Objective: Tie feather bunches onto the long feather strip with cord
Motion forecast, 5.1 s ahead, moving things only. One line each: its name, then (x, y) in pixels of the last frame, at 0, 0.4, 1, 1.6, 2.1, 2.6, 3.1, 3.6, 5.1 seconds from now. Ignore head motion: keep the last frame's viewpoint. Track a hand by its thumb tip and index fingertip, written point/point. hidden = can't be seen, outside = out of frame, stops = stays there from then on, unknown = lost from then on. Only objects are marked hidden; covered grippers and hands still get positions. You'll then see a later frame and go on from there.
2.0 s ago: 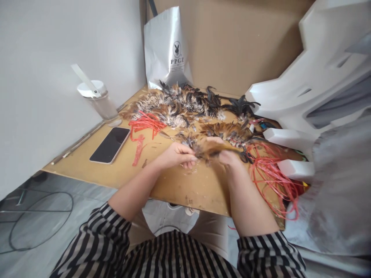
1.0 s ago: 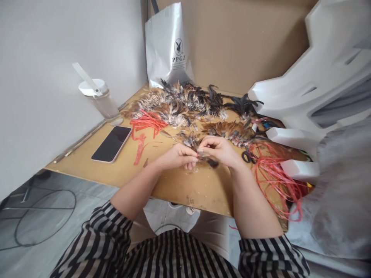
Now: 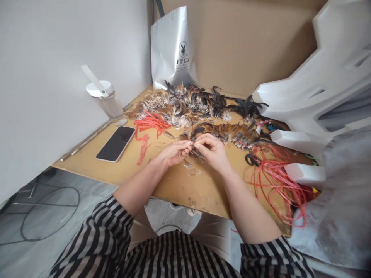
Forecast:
brown feather bunch: (197, 151) (194, 150) (199, 140) (204, 136) (192, 141) (174, 150) (174, 150) (176, 152) (180, 153)
left hand: (192, 145)/(192, 144) (198, 164)/(195, 168) (193, 152)/(193, 155) (196, 149)/(196, 153) (188, 154)/(190, 157) (182, 164)/(181, 163) (180, 165)/(180, 165) (181, 165)/(179, 165) (174, 167)/(178, 167)
right hand: (197, 145)/(195, 148) (197, 155)/(197, 158) (196, 148)/(199, 149) (201, 147)/(204, 148) (190, 154)/(193, 155) (184, 163)/(183, 165) (180, 160)/(180, 162) (183, 163)/(182, 164) (178, 165)/(176, 167)

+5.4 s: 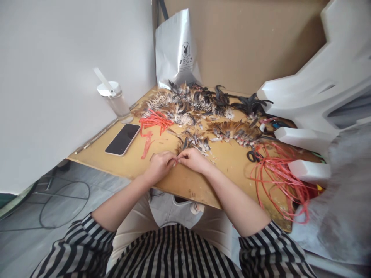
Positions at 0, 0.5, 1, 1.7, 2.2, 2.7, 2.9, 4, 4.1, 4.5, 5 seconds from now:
brown feather bunch: (182, 148) (182, 147) (182, 147) (179, 149) (177, 149) (188, 136) (191, 138) (201, 132) (202, 131) (199, 128) (198, 127)
left hand: (175, 160)/(178, 162) (175, 160)/(178, 160) (176, 160)/(178, 161) (171, 162)/(173, 165) (174, 164)/(172, 162) (178, 148)/(176, 151) (186, 145)/(185, 146) (196, 138)/(195, 139) (195, 139)/(194, 140) (198, 136)/(196, 137) (198, 136)/(195, 138)
right hand: (180, 160)/(177, 160) (180, 160)/(178, 161) (181, 160)/(178, 160) (183, 159)/(180, 160) (181, 158)/(179, 156) (204, 134)/(203, 134) (201, 136)/(199, 142) (200, 137)/(204, 141) (200, 137)/(203, 142) (199, 135)/(203, 138) (198, 137)/(201, 141)

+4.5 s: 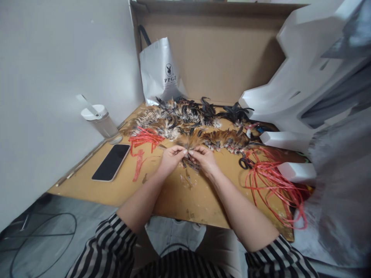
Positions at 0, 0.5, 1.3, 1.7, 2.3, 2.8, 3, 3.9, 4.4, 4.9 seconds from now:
brown feather bunch: (189, 144) (188, 143) (185, 144) (187, 141) (187, 141) (188, 143) (188, 141) (227, 140) (227, 140) hidden
left hand: (188, 152)/(187, 152) (189, 152)/(187, 153) (187, 152)/(186, 155) (186, 151)/(185, 152) (190, 155)/(188, 154) (189, 155)/(187, 154) (189, 154)/(186, 153) (189, 154)/(188, 155) (189, 154)/(188, 156) (181, 146)/(182, 150)
right hand: (190, 151)/(194, 153) (189, 153)/(192, 156) (188, 154)/(191, 156) (188, 152)/(191, 155) (190, 149)/(193, 152) (190, 150)/(192, 151) (190, 150)/(192, 151) (229, 143)/(232, 147) (232, 146)/(233, 149) (240, 135)/(238, 137)

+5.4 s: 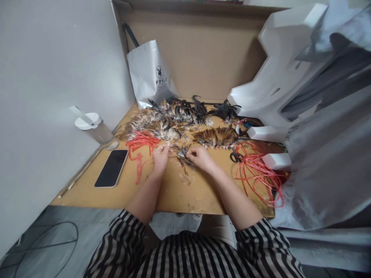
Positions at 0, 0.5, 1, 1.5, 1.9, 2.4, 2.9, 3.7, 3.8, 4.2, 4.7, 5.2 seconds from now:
small grey feather bunch: hidden hidden (186, 150) (179, 147) (179, 146) (180, 144) (172, 142) (168, 141) (168, 141) (178, 144) stops
left hand: (169, 144)/(172, 148) (173, 145)/(175, 149) (183, 151)/(183, 150) (180, 149)/(180, 153) (181, 150)/(184, 148) (181, 151)/(184, 150) (175, 147)/(176, 147) (170, 146)/(169, 145) (170, 145)/(169, 145) (180, 151)/(181, 150) (183, 153)/(182, 153) (178, 150)/(177, 150)
right hand: (190, 155)/(188, 157) (188, 157)/(188, 158) (191, 148)/(190, 151) (184, 150)/(184, 152) (185, 152)/(183, 156) (182, 151)/(183, 154) (184, 155)/(184, 157) (189, 147)/(191, 152) (191, 146)/(192, 149) (184, 151)/(184, 153) (183, 152)/(184, 155) (180, 152)/(180, 154)

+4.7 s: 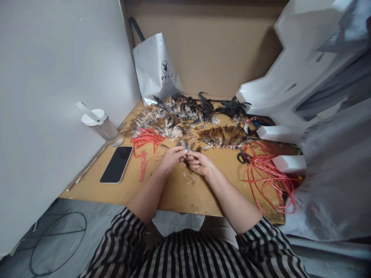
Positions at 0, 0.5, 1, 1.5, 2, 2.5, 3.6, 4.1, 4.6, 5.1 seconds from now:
small grey feather bunch: (184, 145) (182, 144) (182, 144) (183, 144) (183, 144) (176, 141) (179, 142) (182, 144) stops
left hand: (187, 152)/(187, 152) (183, 149)/(182, 149) (185, 150)/(184, 150) (186, 151)/(186, 152) (185, 151)/(184, 151) (179, 147)/(178, 147) (182, 148)/(181, 149) (186, 151)/(186, 151) stops

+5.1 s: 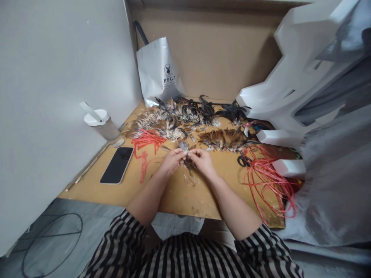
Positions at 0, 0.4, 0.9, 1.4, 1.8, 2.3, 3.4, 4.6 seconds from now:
left hand: (188, 153)/(186, 154) (188, 153)/(187, 155) (186, 152)/(185, 153) (182, 149)/(180, 149) (182, 150)/(181, 149) (183, 150)/(182, 150) (186, 151)/(186, 151) (186, 151)/(188, 149)

